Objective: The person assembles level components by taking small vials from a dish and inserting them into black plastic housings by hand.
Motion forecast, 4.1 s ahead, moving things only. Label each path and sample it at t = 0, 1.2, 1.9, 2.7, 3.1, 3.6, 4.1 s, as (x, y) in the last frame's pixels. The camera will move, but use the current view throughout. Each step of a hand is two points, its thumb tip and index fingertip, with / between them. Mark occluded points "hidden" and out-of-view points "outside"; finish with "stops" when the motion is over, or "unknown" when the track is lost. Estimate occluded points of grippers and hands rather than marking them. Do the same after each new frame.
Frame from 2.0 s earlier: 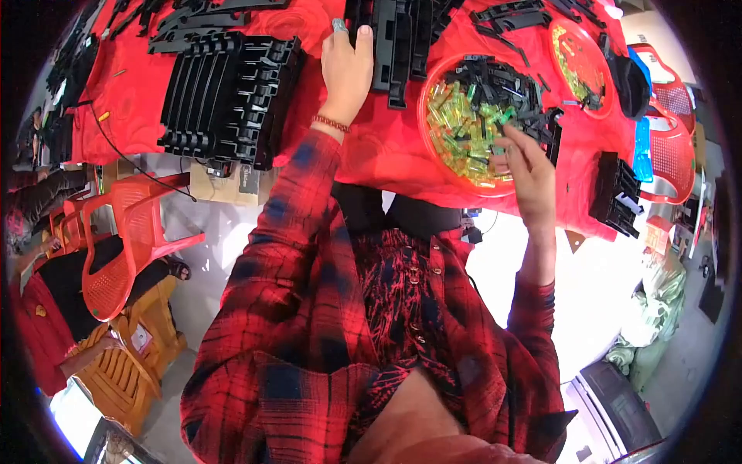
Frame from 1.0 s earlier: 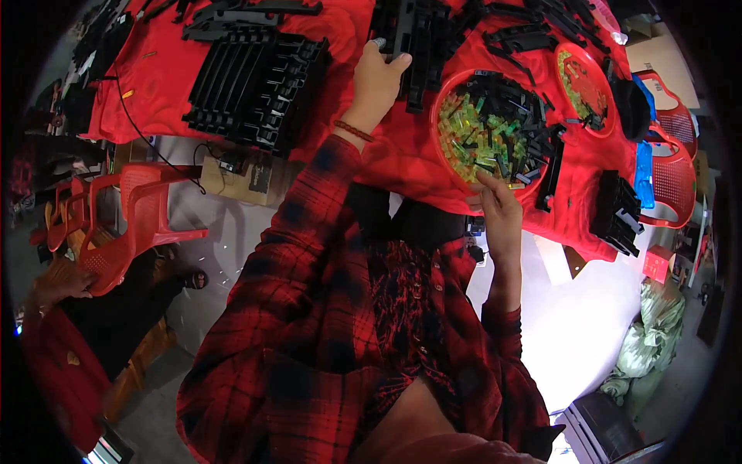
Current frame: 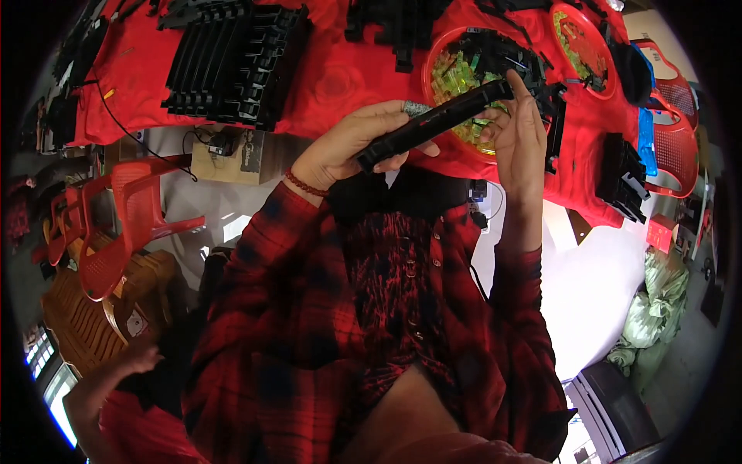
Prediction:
black plastic level housing: (435, 122) (417, 166) (401, 142) stops
left hand: (402, 109)/(428, 119) (400, 161)/(425, 164) (381, 142)/(408, 141) (385, 139)/(411, 139) (388, 140)/(407, 137) stops
right hand: (530, 99)/(508, 77) (488, 126)/(469, 114) (465, 117)/(471, 108) (412, 126)/(411, 119) (406, 130)/(405, 127) (405, 133)/(403, 128) (420, 130)/(425, 114)

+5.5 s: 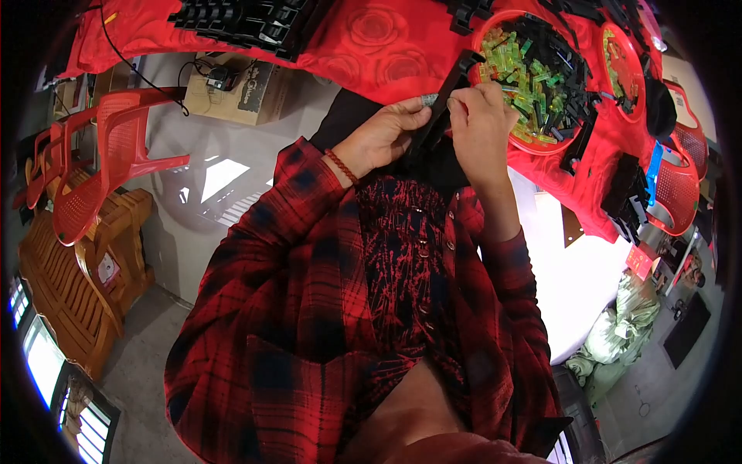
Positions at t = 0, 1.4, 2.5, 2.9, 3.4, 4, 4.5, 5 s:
left hand: (426, 110)/(440, 103) (425, 105)/(439, 86) (430, 104)/(445, 85) (427, 96)/(442, 80) (418, 94)/(439, 79) (427, 111)/(444, 95) (435, 103)/(455, 93) (425, 98)/(447, 94)
right hand: (454, 102)/(454, 99) (439, 101)/(449, 85) (442, 102)/(440, 93) (440, 99)/(478, 67) (448, 101)/(460, 76) (438, 116)/(446, 102) (460, 116)/(453, 97) (467, 115)/(485, 94)

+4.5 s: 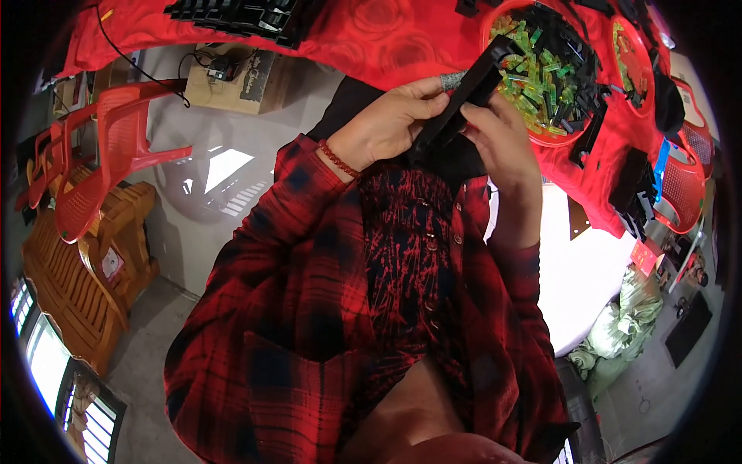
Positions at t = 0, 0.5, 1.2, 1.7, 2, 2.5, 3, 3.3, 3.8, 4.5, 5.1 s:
black plastic level housing: (463, 100) (453, 91) (450, 91) (451, 96) (457, 83) (463, 87) (464, 85) (447, 85) (440, 81) (438, 78) (437, 75)
small yellow-green vial: hidden (448, 88) (448, 84) (452, 84) (454, 84) (458, 85) (457, 83) (443, 83) (438, 79) (434, 76) (431, 73)
left hand: (443, 91)/(464, 82) (433, 86)/(455, 82) (433, 94)/(449, 74) (436, 95)/(452, 76) (440, 92)/(443, 65) (446, 101)/(446, 69) (445, 93)/(455, 71) (429, 78)/(450, 76) (421, 80)/(443, 75) (421, 77)/(441, 63) (418, 76)/(436, 60)
right hand: (469, 105)/(461, 85) (477, 105)/(495, 83) (446, 91)/(466, 74) (448, 99)/(455, 78) (476, 101)/(473, 73) (468, 100)/(463, 87) (471, 97)/(467, 80) (482, 97)/(480, 77) (465, 107)/(460, 84) (460, 116)/(457, 97) (429, 118)/(433, 90)

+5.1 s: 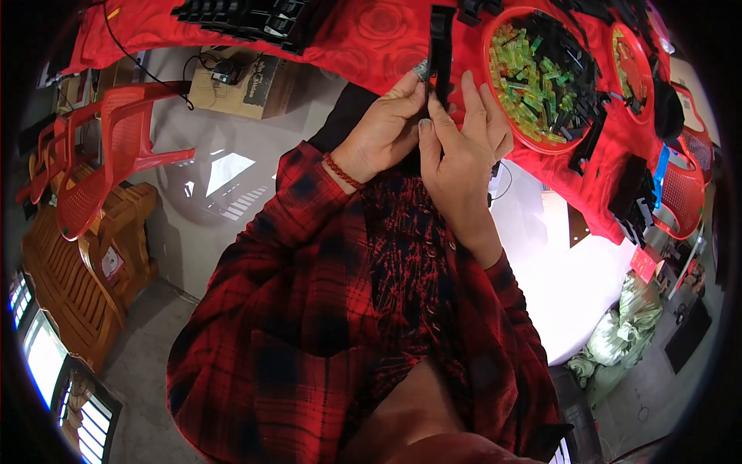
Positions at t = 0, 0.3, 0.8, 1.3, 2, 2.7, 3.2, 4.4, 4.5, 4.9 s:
black plastic level housing: (438, 84) (440, 74) (444, 82) (469, 83) (462, 97) (466, 95) (461, 91) (456, 92) (452, 91) (440, 81)
small yellow-green vial: (432, 81) (435, 82) (438, 83) (456, 89) hidden hidden hidden (448, 94) (445, 92) (436, 77)
left hand: (419, 84)/(437, 68) (419, 79)/(431, 61) (419, 80)/(447, 76) (458, 106)/(453, 59) (437, 83)/(462, 87) (438, 87)/(464, 83) (433, 86)/(457, 78) (433, 97)/(460, 89) (431, 93)/(457, 82) (422, 86)/(444, 72)
right hand: (430, 126)/(434, 98) (442, 122)/(438, 92) (478, 113)/(478, 91) (477, 112)/(476, 90) (495, 119)/(491, 99) (495, 123)/(493, 105) unknown

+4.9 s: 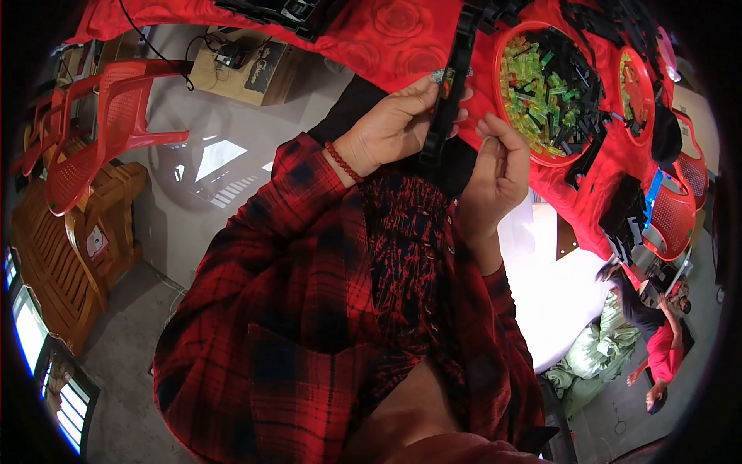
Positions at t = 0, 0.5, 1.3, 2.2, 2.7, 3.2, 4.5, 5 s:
black plastic level housing: (451, 84) (447, 87) (459, 90) (455, 92) (455, 106) (450, 114) (483, 117) (489, 130)
small yellow-green vial: (448, 79) (446, 82) (453, 91) hidden hidden hidden (480, 111) (484, 126)
left hand: (433, 86)/(455, 76) (432, 87)/(456, 77) (439, 96)/(461, 79) (436, 91)/(458, 86) (443, 97)/(463, 103) (434, 112)/(448, 119) (457, 97)/(484, 111) (467, 106)/(489, 125)

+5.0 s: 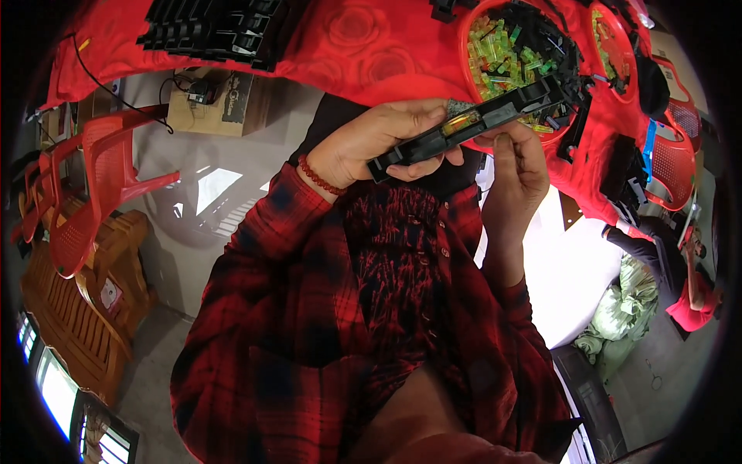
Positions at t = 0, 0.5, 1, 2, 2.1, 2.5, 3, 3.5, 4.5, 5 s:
black plastic level housing: (466, 126) (464, 130) (463, 128) (453, 129) (450, 130) (443, 123) (414, 92) (414, 96) (411, 94) (401, 96)
small yellow-green vial: (460, 123) (458, 128) (461, 122) (448, 125) (444, 126) (436, 120) (406, 93) (407, 97) (403, 96) (393, 95)
left hand: (437, 106)/(465, 120) (432, 106)/(462, 129) (442, 106)/(465, 122) (429, 106)/(454, 121) (426, 108)/(453, 124) (420, 104)/(449, 114) (385, 86)/(419, 84) (387, 89)/(421, 85) (385, 87)/(419, 90) (374, 88)/(402, 87)
right hand: (502, 137)/(494, 122) (510, 150)/(507, 129) (506, 141)/(500, 124) (499, 150)/(492, 132) (496, 152)/(491, 133) (489, 152)/(487, 132) (621, 396)/(596, 417) (614, 415)/(600, 415) (619, 394)/(606, 396) (496, 46)/(484, 29)

